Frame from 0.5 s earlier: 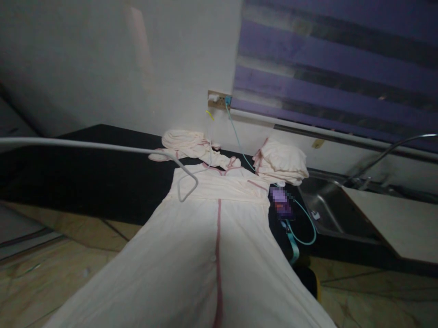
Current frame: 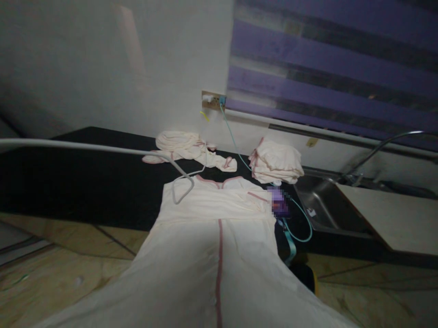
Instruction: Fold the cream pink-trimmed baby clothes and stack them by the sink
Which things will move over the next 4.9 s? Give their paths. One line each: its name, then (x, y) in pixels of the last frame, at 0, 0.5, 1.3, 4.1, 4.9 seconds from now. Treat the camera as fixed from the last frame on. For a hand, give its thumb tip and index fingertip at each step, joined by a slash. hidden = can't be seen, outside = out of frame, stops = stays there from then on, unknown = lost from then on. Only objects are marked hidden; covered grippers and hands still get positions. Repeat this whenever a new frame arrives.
cream pink-trimmed baby garment: hidden (215, 221) (208, 214) (227, 226) (223, 219)

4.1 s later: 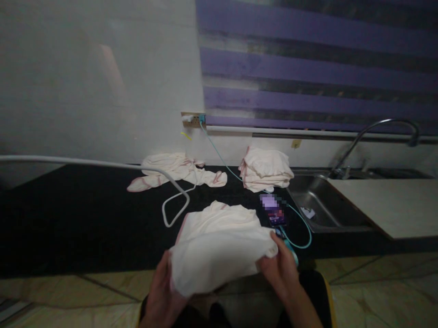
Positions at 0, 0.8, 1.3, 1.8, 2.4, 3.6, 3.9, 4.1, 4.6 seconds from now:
cream pink-trimmed baby garment: (222, 246) (220, 237) (221, 242) (227, 263) (224, 253) (259, 192) (265, 155) (264, 160) (263, 163)
left hand: (172, 246)/(192, 229) (191, 277)/(216, 247) (189, 283)/(212, 259) (187, 301)/(200, 282) (193, 223)/(196, 216) (233, 179)/(233, 169) (254, 144)/(246, 139) (254, 161)/(252, 156) (209, 192)/(204, 187)
right hand: (269, 232)/(261, 231) (245, 288)/(236, 249) (266, 279)/(247, 257) (281, 280)/(275, 268) (261, 210)/(259, 206) (289, 162)/(287, 160) (284, 137)/(289, 133) (263, 156)/(264, 151) (261, 160)/(263, 155)

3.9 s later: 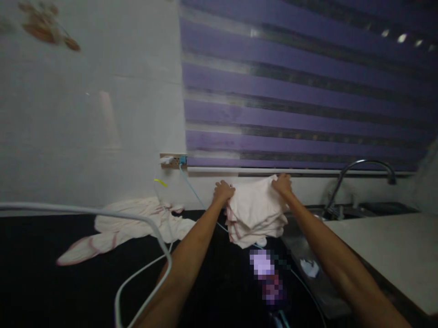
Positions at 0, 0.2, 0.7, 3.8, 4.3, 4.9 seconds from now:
cream pink-trimmed long-sleeved baby garment: (137, 224) (137, 224) (137, 224) outside outside outside
left hand: (242, 189)/(234, 183) (243, 208)/(241, 201) (187, 257)/(180, 248) (147, 313)/(141, 306) (166, 284)/(170, 277) (174, 294)/(169, 299)
right hand: (274, 180)/(278, 175) (254, 200)/(254, 193) (252, 204)/(253, 197) stops

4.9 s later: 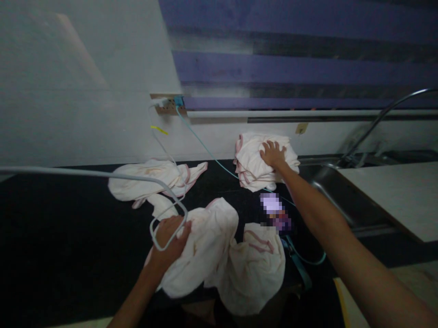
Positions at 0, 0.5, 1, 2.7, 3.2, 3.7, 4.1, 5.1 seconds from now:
cream pink-trimmed long-sleeved baby garment: (214, 251) (222, 270) (212, 290) outside outside outside outside (216, 276)
left hand: (192, 220)/(189, 223) (192, 251)/(190, 240) (191, 263)/(188, 259) outside outside outside/(257, 316) (169, 271)/(179, 241) (170, 202)/(176, 204)
right hand: (262, 150)/(264, 143) (262, 150)/(263, 144) (232, 254)/(228, 222) outside outside unknown

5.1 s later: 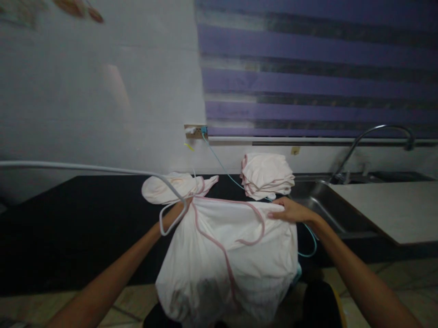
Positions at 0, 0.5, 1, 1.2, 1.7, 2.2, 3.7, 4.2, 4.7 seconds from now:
cream pink-trimmed long-sleeved baby garment: (229, 255) (223, 253) (223, 248) (219, 247) (220, 246) (223, 247) (233, 241) stops
left hand: (197, 199)/(198, 204) (187, 195)/(186, 200) (213, 206)/(214, 195) (238, 219)/(237, 207) (229, 209)/(221, 197) (229, 208)/(221, 195) (241, 201)/(237, 192) stops
right hand: (269, 217)/(273, 218) (265, 212)/(268, 209) (252, 191)/(253, 189) (248, 196)/(253, 193) (261, 210)/(263, 205) (267, 223)/(263, 221) (337, 189)/(341, 190) (343, 177)/(349, 180) (321, 202)/(313, 194)

